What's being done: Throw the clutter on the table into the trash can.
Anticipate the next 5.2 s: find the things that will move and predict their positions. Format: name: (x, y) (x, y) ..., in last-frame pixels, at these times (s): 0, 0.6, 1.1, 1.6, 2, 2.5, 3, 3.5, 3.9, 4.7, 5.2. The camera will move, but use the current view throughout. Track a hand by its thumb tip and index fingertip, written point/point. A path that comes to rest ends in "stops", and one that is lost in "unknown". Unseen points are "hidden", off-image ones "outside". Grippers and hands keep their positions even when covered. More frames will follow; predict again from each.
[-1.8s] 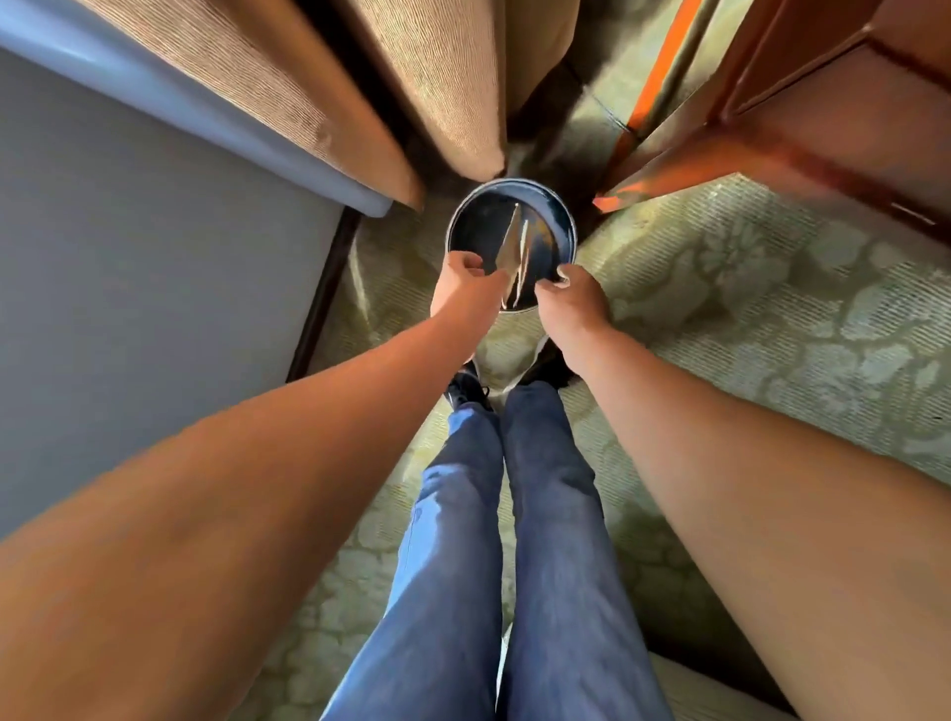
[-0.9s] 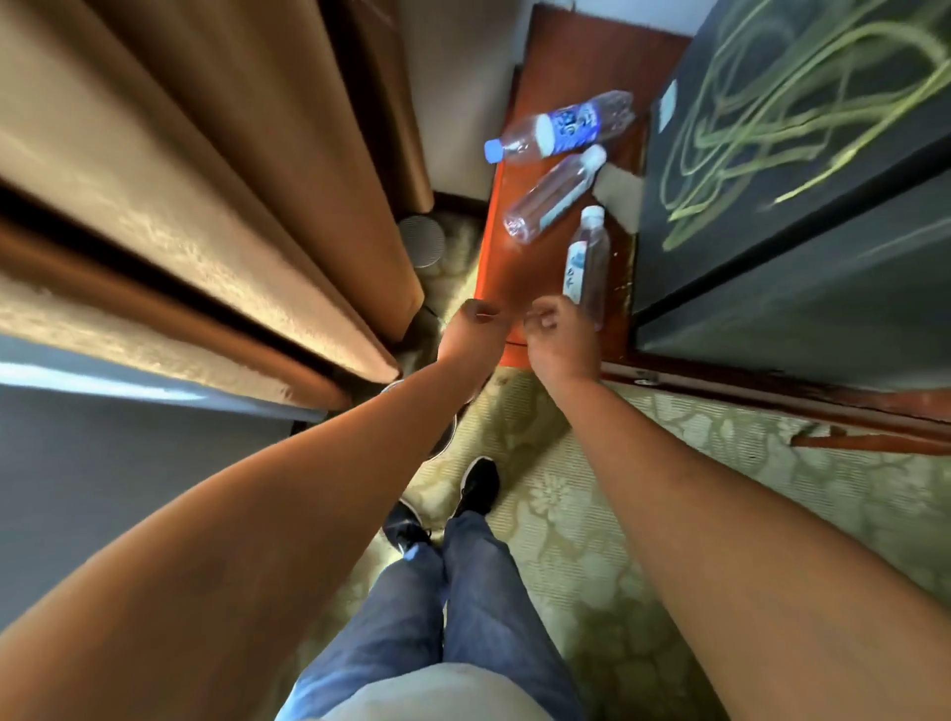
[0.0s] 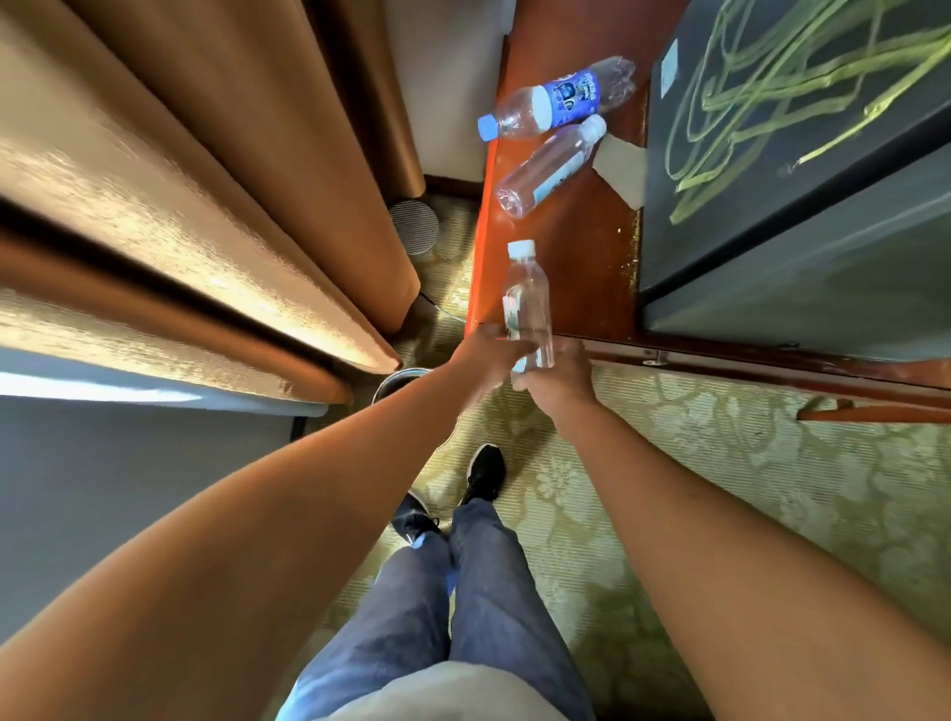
clear bottle with white cap: (528, 309) (409, 400) (415, 435) (386, 411) stops
clear bottle with white cap: (550, 168) (550, 168) (550, 168) (550, 168) (550, 168) (550, 168) (550, 177) (552, 194) (498, 264) (429, 447) (408, 417)
left hand: (538, 346)/(525, 340) (421, 429)/(422, 436) (427, 448)/(427, 449) (403, 442)/(406, 445) (391, 405)/(398, 408) (467, 258)/(467, 281) (510, 175)/(497, 179) (528, 209)/(532, 206) (472, 304)/(458, 287) (422, 461)/(422, 471) (394, 454)/(389, 444)
right hand: (513, 382)/(540, 353) (408, 455)/(422, 439) (418, 441)/(433, 458) (422, 440)/(431, 450) (400, 398)/(399, 413) (505, 269)/(504, 285) (545, 205)/(548, 207) (531, 203)/(532, 224) (470, 299)/(477, 312) (431, 457)/(433, 467) (422, 455)/(420, 459)

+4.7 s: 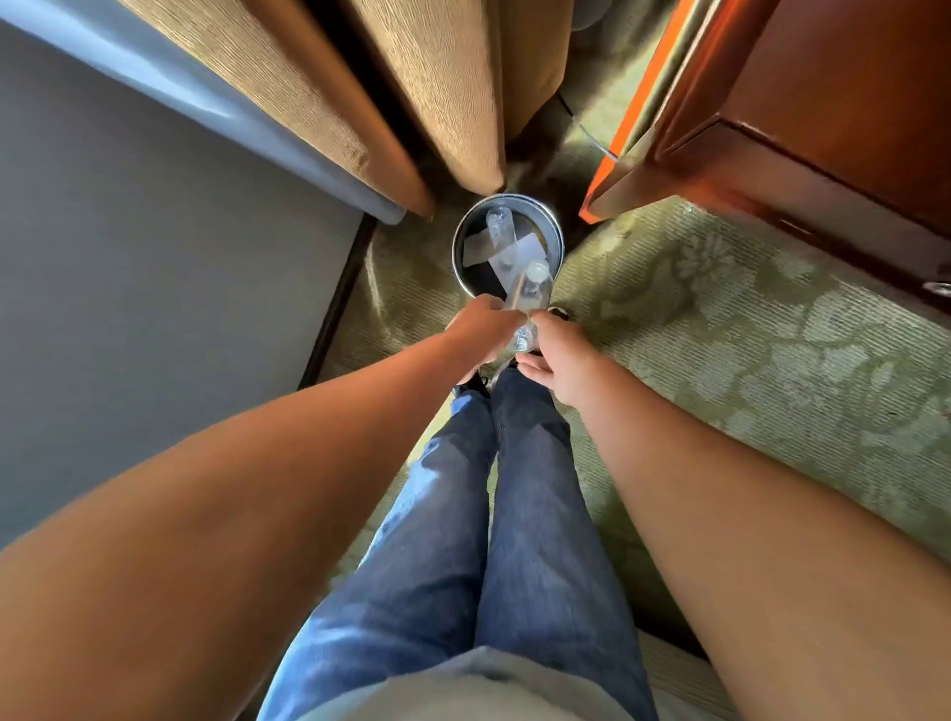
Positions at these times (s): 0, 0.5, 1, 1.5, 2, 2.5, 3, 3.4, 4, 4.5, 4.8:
clear bottle with white cap: (529, 302) (513, 254) hidden hidden hidden hidden hidden hidden hidden hidden hidden
blue-label Pepsi bottle: outside outside outside outside outside outside outside (625, 151) (536, 284) (503, 258) (503, 258)
left hand: (519, 317)/(512, 329) (484, 296)/(478, 281) (503, 217)/(523, 220) outside outside outside outside (543, 181)/(571, 79) (528, 295)/(541, 290) (491, 286)/(502, 277) (497, 284)/(505, 285)
right hand: (531, 316)/(527, 329) (519, 309)/(512, 314) (546, 239)/(527, 238) outside outside outside outside (765, 25)/(748, 89) (540, 284)/(546, 313) (512, 283)/(528, 285) (530, 287)/(529, 290)

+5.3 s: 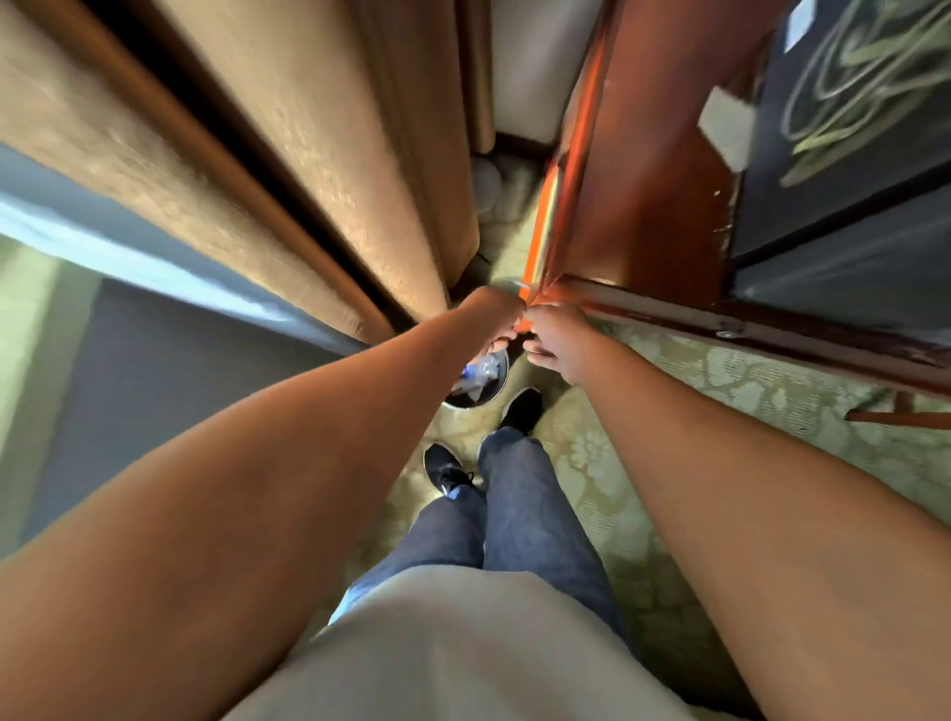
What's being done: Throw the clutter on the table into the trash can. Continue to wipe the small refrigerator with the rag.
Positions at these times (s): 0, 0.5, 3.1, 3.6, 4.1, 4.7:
cardboard scrap: (728, 126) (728, 126) (469, 383) (444, 361) hidden hidden
left hand: (513, 308)/(526, 313) (653, 191)/(659, 194) (442, 390)/(438, 383) (438, 384)/(438, 380) (475, 299)/(478, 292) outside
right hand: (526, 313)/(522, 314) (662, 206)/(672, 200) unknown

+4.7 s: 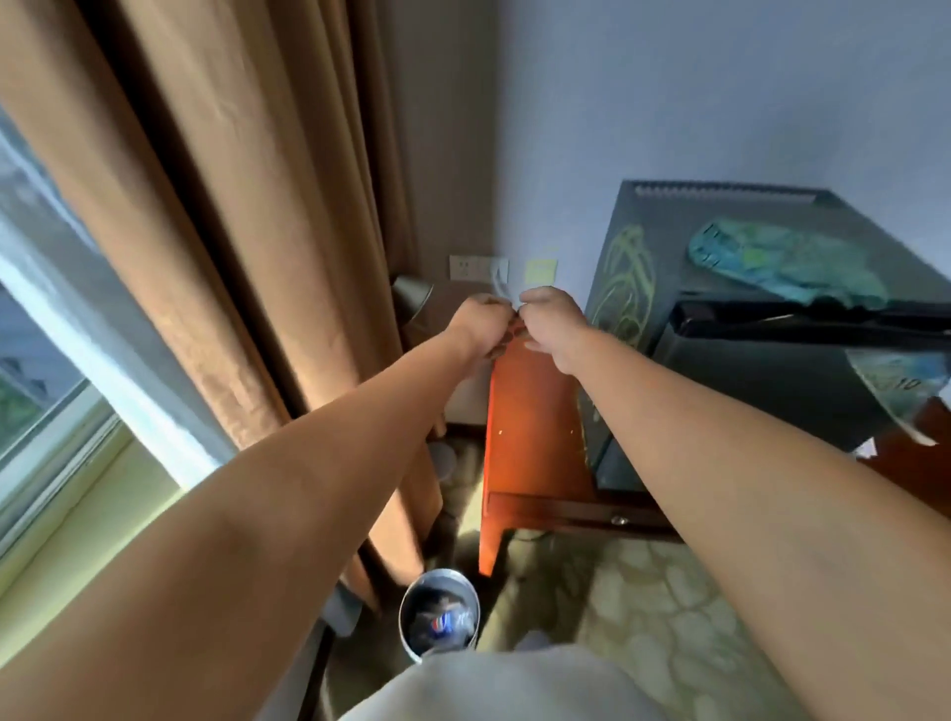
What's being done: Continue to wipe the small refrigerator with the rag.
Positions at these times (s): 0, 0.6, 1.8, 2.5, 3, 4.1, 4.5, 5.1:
teal rag: (785, 262) (807, 255) (823, 219) (706, 243) (621, 317) (637, 291) (631, 278) (641, 266)
left hand: (505, 316)/(518, 315) (748, 224)/(744, 215) (741, 214)/(763, 207) (662, 224)/(646, 222) (590, 285)/(566, 290) (655, 280)/(639, 278) (646, 257)/(629, 258) (656, 242)/(655, 244)
right hand: (527, 315)/(517, 302) (783, 218)/(766, 199) (789, 232)/(782, 243) (657, 223)/(640, 230) (674, 223)/(663, 234) (664, 248)/(687, 262) (667, 246)/(684, 262) (684, 251)/(682, 263)

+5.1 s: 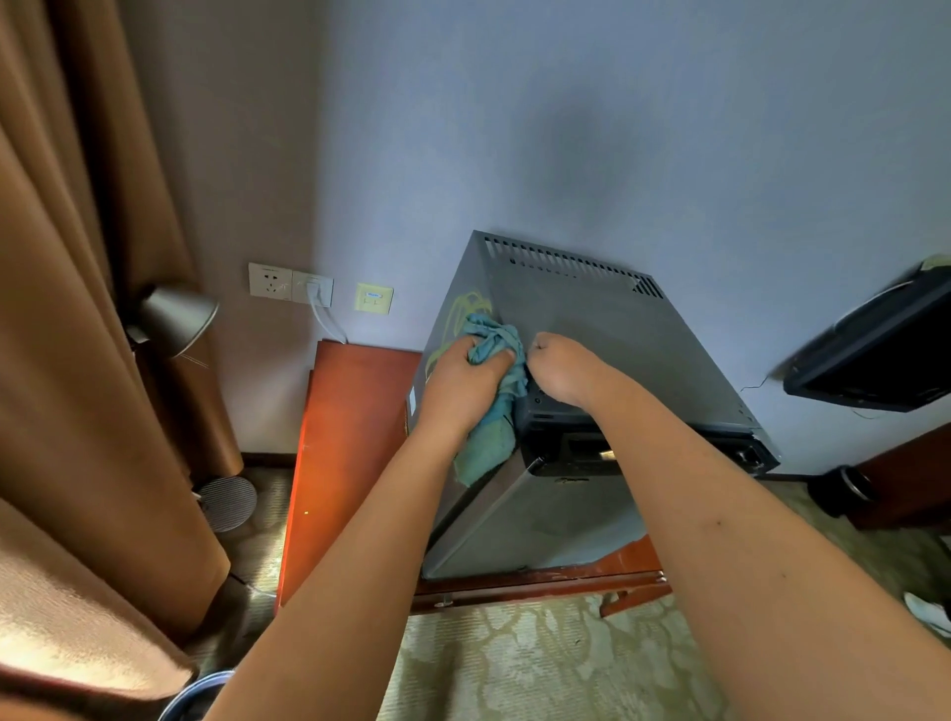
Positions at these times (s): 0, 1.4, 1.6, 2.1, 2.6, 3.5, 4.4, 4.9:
teal rag: (493, 387) (485, 438) (481, 404) (462, 375) (460, 368) (468, 330) (470, 313) (461, 321)
left hand: (511, 348)/(510, 348) (506, 388)/(495, 403) (505, 362)/(490, 375) (482, 338)/(467, 357) (473, 325)/(468, 340) (475, 288)/(476, 305) (481, 271)/(481, 287) (477, 283)/(475, 294)
right hand: (538, 353)/(535, 370) (533, 354)/(520, 358) (529, 360)/(527, 366) (511, 296)/(521, 315) (520, 297)/(523, 304) (521, 304)/(518, 315) (511, 296)/(512, 301) (512, 286)/(515, 295)

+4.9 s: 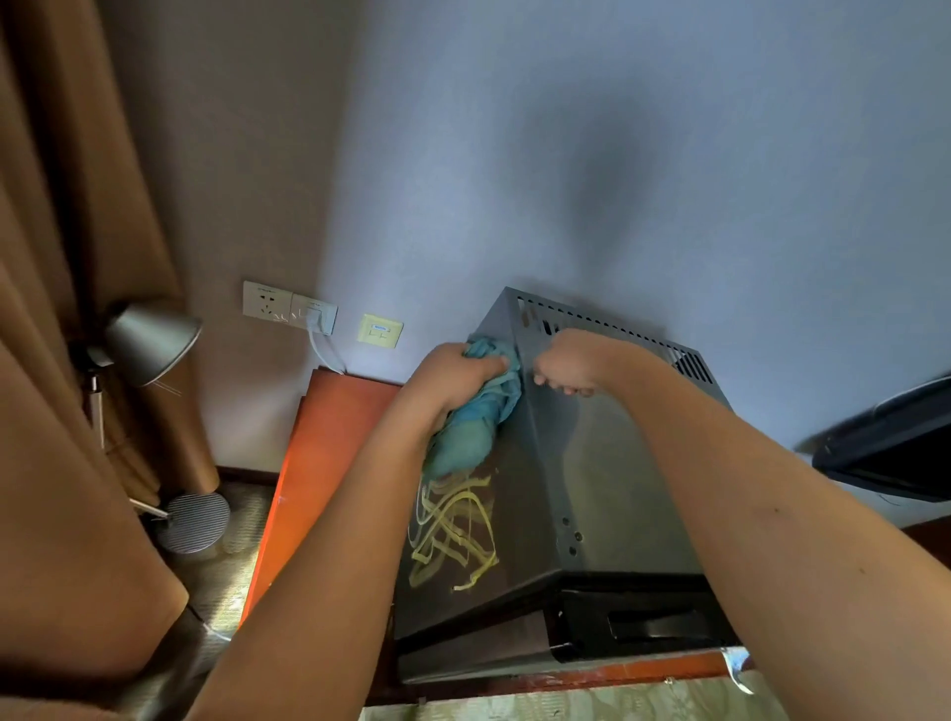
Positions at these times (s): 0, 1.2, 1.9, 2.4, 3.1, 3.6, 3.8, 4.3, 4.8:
teal rag: (480, 404) (484, 356) (483, 358) (450, 419) (448, 434) (448, 460) (469, 442) (466, 488) (454, 519)
left hand: (505, 361)/(501, 372) (500, 316)/(503, 325) (500, 315)/(501, 329) (470, 376)/(464, 391) (465, 393)/(454, 408) (465, 423)/(450, 433) (491, 396)/(483, 410) (497, 445)/(485, 451) (489, 474)/(473, 485)
right hand: (547, 369)/(551, 384) (538, 332)/(532, 347) (513, 326)/(523, 327) (526, 325)/(523, 307) (521, 326)/(520, 330) (517, 347)/(534, 330) (512, 360)/(520, 348) (520, 371)/(541, 393) (513, 369)/(529, 378)

